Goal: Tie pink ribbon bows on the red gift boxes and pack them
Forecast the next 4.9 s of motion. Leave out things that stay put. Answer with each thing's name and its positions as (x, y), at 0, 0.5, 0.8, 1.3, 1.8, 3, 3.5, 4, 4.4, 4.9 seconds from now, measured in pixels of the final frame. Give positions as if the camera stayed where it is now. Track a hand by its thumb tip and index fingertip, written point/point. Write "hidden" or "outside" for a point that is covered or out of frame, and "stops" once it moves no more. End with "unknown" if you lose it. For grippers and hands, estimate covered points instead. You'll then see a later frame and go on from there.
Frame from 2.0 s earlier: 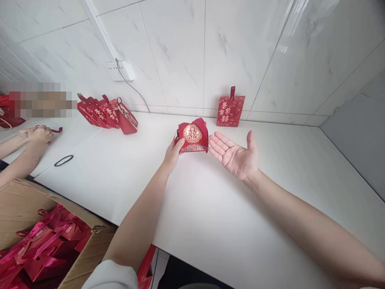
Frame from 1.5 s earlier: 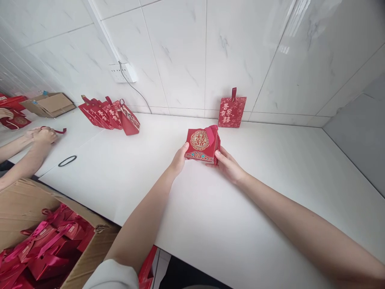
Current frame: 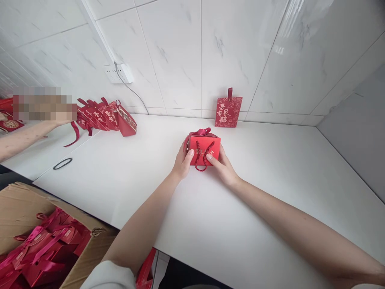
red gift box with pink ribbon bow: (203, 149) (203, 146) (204, 144) (198, 147) (201, 148) (197, 155) (207, 147) (218, 152) (210, 147) (220, 143)
left hand: (194, 147)/(199, 136) (191, 144)/(197, 142) (188, 143)/(196, 137) (189, 142)/(199, 144) (188, 142)/(202, 148) unknown
right hand: (209, 154)/(212, 135) (214, 153)/(220, 134) (208, 156)/(224, 133) (204, 162)/(211, 138) (205, 161)/(212, 139) (200, 181)/(201, 165) (219, 147)/(213, 144) (220, 146)/(212, 143) (227, 142)/(214, 140) (221, 145)/(215, 143)

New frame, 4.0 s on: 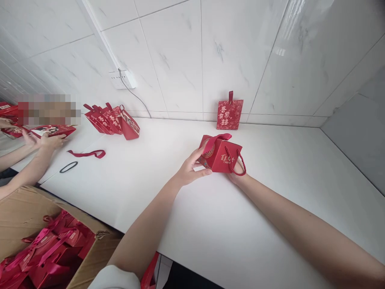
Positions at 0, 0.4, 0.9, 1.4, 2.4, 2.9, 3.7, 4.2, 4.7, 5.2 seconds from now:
red gift box with pink ribbon bow: (220, 155) (212, 149) (222, 146) (216, 153) (203, 149) stops
left hand: (212, 170)/(209, 144) (212, 165)/(202, 144) (206, 160)/(206, 142) (210, 162)/(202, 141) (199, 157)/(191, 143) (204, 164)/(193, 140) (205, 166)/(194, 142) (207, 162)/(192, 144) stops
right hand: (221, 149)/(214, 145) (229, 144)/(216, 143) (223, 147)/(217, 146) (223, 146)/(214, 145) (216, 154)/(215, 159) (214, 158)/(214, 151) (215, 156)/(214, 154) (219, 153)/(217, 151) stops

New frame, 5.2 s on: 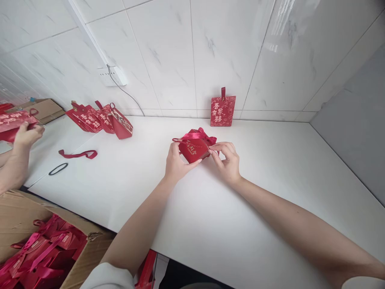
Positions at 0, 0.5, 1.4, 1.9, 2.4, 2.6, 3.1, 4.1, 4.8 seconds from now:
red gift box with pink ribbon bow: (196, 147) (196, 148) (195, 148) (195, 141) (205, 142) (207, 151) (204, 165) (204, 167) (203, 169)
left hand: (200, 161)/(185, 142) (200, 162)/(186, 143) (200, 160)/(192, 141) (184, 143)/(182, 135) (192, 150)/(196, 143) (183, 160)/(186, 166) (191, 151)/(194, 146) (194, 155)/(192, 163) (195, 159)/(188, 165)
right hand: (211, 150)/(209, 150) (212, 152)/(210, 151) (213, 150)/(210, 151) (211, 151)/(221, 130) (206, 162)/(213, 136) (213, 169)/(209, 144) (222, 146)/(213, 144) (214, 151)/(221, 156) (216, 148)/(219, 151)

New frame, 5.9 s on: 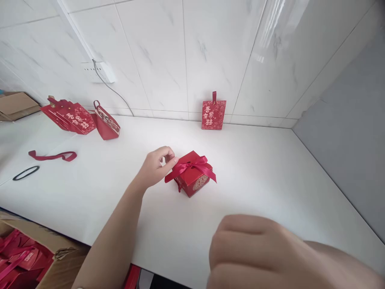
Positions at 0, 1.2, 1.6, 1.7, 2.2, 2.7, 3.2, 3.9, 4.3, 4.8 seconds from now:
red gift box with pink ribbon bow: (192, 173) (198, 167) (198, 168) (198, 167) (195, 174) (196, 170) (196, 170) (199, 171) stops
left hand: (176, 159)/(173, 162) (179, 168)/(181, 167) (188, 164)/(186, 162) (188, 163)/(187, 160) (184, 164)/(187, 166) (180, 164)/(182, 164) (171, 177)/(176, 180) (188, 167)/(179, 177) (189, 173)/(183, 181) (198, 163)/(199, 163)

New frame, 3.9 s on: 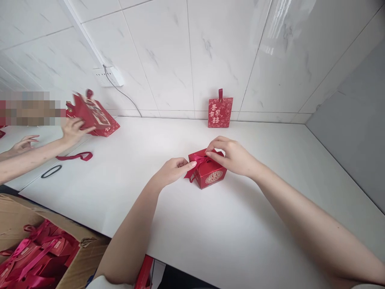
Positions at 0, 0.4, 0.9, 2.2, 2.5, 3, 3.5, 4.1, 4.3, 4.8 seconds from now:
red gift box with pink ribbon bow: (207, 168) (207, 169) (208, 169) (209, 170) (199, 169) (202, 166) (204, 172) stops
left hand: (197, 164)/(187, 174) (197, 170)/(192, 177) (206, 160)/(207, 160) (208, 159)/(204, 159) (190, 152)/(187, 158) (195, 160)/(192, 162) (193, 154)/(191, 157) (200, 166)/(192, 144) (184, 152)/(180, 159) (191, 171)/(181, 178)
right hand: (211, 153)/(208, 157) (211, 151)/(210, 156) (226, 165)/(232, 163) (220, 150)/(226, 159) (201, 183)/(202, 181) (199, 195)/(188, 185) (230, 213)/(214, 211) (216, 150)/(222, 159) (215, 156)/(207, 158) (211, 169)/(200, 174)

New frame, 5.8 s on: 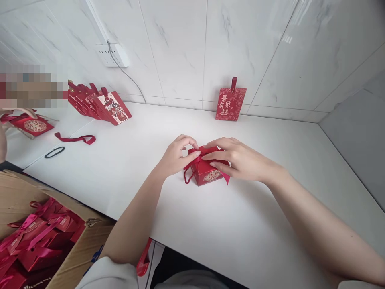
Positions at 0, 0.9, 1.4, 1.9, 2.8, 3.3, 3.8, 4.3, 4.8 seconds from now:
red gift box with pink ribbon bow: (206, 165) (206, 165) (207, 164) (206, 164) (207, 161) (207, 155) (202, 141) (200, 140) (204, 141)
left hand: (198, 152)/(199, 150) (199, 148)/(193, 155) (200, 150)/(196, 158) (199, 148)/(195, 155) (195, 148)/(190, 153) (206, 172)/(192, 128) (206, 153)/(180, 126) (203, 151)/(181, 125) (207, 157)/(196, 126)
right hand: (215, 163)/(202, 162) (213, 162)/(201, 159) (217, 151)/(232, 160) (216, 150)/(231, 159) (216, 150)/(229, 157) (224, 140)/(215, 146) (219, 138)/(222, 144) (217, 154)/(213, 157) (221, 139)/(221, 139)

